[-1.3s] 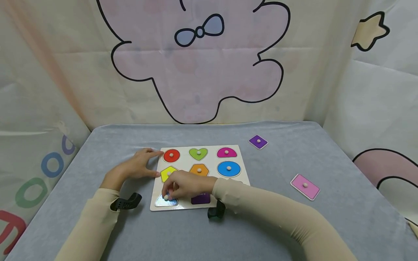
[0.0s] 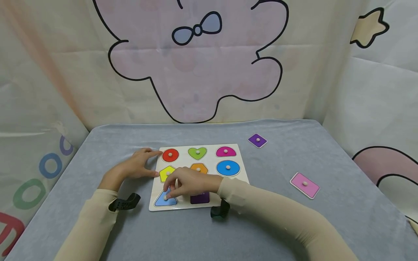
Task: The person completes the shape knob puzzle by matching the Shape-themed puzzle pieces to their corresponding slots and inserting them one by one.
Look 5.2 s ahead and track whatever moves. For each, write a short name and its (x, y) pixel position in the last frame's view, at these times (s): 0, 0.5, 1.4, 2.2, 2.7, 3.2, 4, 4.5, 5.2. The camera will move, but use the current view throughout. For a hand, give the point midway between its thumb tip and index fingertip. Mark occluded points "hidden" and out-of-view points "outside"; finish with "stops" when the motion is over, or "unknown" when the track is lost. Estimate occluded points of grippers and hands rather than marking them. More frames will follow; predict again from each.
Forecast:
right hand: (167, 197) (179, 185) (216, 154) (243, 130) (253, 125) (257, 131) (261, 140) (261, 142) (262, 144)

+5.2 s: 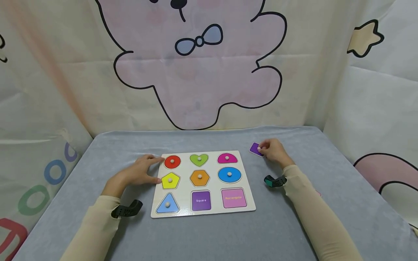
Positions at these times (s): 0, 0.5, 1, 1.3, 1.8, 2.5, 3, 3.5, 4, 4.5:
purple square puzzle piece: (258, 149) (258, 148) (256, 146) (252, 146) (250, 145) (245, 144) (235, 150) (228, 155) (220, 165) (213, 175)
right hand: (263, 150) (263, 149) (261, 147) (257, 146) (254, 145) (249, 145) (239, 151) (232, 156) (223, 165) (215, 177)

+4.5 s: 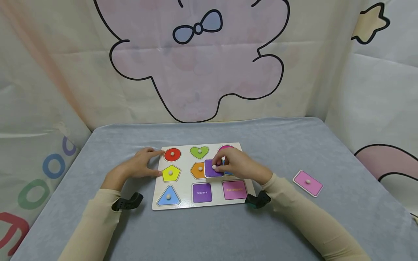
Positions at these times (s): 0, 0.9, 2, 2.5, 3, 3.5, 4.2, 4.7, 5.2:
purple square puzzle piece: (214, 168) (205, 184) (201, 192) stops
right hand: (216, 170) (209, 186) (204, 194) (203, 194) (207, 179) (233, 176) (274, 156) (293, 160) (308, 177)

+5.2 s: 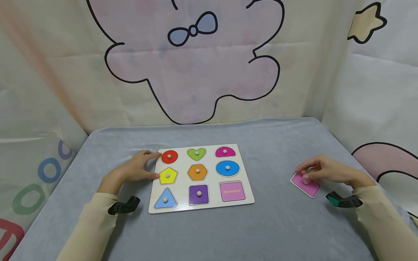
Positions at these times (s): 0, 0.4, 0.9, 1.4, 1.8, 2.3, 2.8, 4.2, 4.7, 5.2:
pink rectangle puzzle piece: (305, 184) (305, 183) (305, 184) (301, 174) (295, 169) (282, 163) (269, 159) (246, 166) (241, 172) (237, 179)
right hand: (304, 177) (310, 183) (311, 185) (306, 175) (299, 168) (286, 162) (272, 160) (249, 167) (244, 173) (240, 180)

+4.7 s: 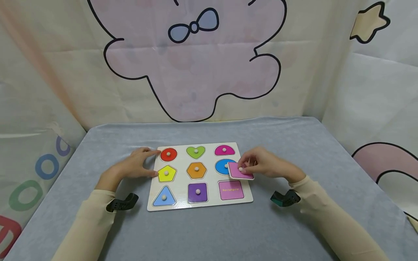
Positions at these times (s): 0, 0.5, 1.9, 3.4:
pink rectangle puzzle piece: (240, 171) (236, 178) (231, 189) (231, 189)
right hand: (243, 172) (239, 179) (233, 191) (233, 192)

